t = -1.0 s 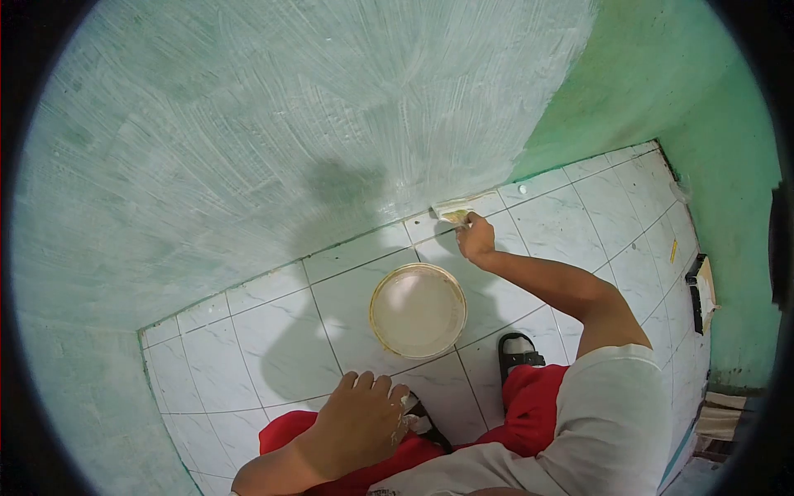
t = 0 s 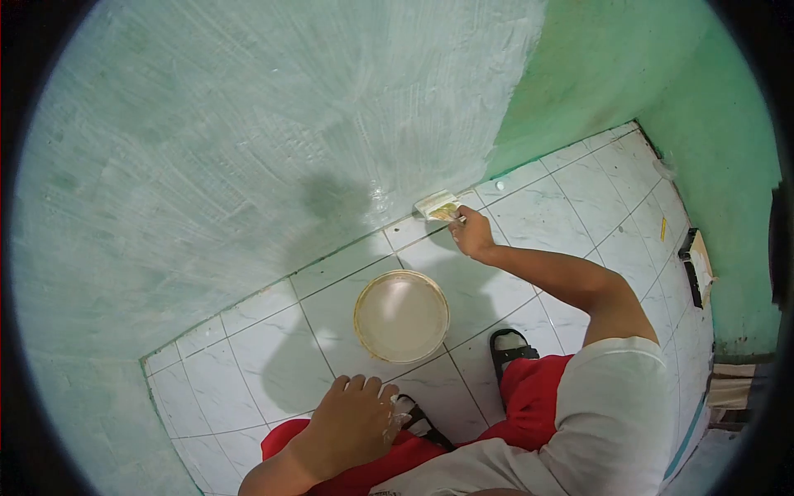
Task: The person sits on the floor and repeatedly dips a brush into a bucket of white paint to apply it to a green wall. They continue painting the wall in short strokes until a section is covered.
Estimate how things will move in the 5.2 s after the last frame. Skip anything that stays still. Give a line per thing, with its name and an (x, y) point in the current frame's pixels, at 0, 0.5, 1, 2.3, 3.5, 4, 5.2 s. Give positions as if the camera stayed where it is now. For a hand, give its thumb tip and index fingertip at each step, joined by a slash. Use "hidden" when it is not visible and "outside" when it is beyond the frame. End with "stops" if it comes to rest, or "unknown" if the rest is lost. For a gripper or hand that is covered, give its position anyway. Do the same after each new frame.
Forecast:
wide paintbrush with white-coated bristles: (443, 210) (482, 175) (504, 186) (593, 56) (533, 120) (609, 42) (588, 69)
left hand: (402, 419)/(386, 399) (427, 396)/(401, 384) (447, 378)/(416, 366) (440, 386)/(412, 372) (449, 388)/(419, 370) (451, 383)/(421, 362) (446, 380)/(417, 363)
right hand: (452, 225)/(456, 220) (490, 182)/(494, 175) (513, 194)/(515, 188) (620, 85)/(617, 77) (547, 124)/(550, 118) (618, 75)/(619, 72) (607, 93)/(603, 84)

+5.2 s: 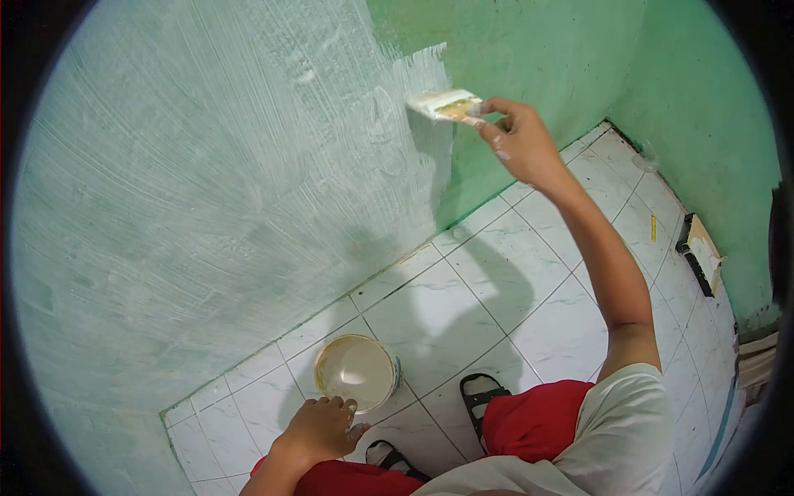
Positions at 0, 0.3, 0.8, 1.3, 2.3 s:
wide paintbrush with white-coated bristles: (455, 109) (441, 97) (455, 226) (440, 119) (349, 377)
left hand: (367, 428)/(348, 413) (366, 427)/(346, 412) (363, 429)/(346, 412) (360, 435)/(342, 419) (353, 477)/(347, 463)
right hand: (482, 127)/(481, 117) (460, 137)/(462, 130) (467, 239)/(468, 233) (467, 130)/(467, 115) (363, 375)/(356, 374)

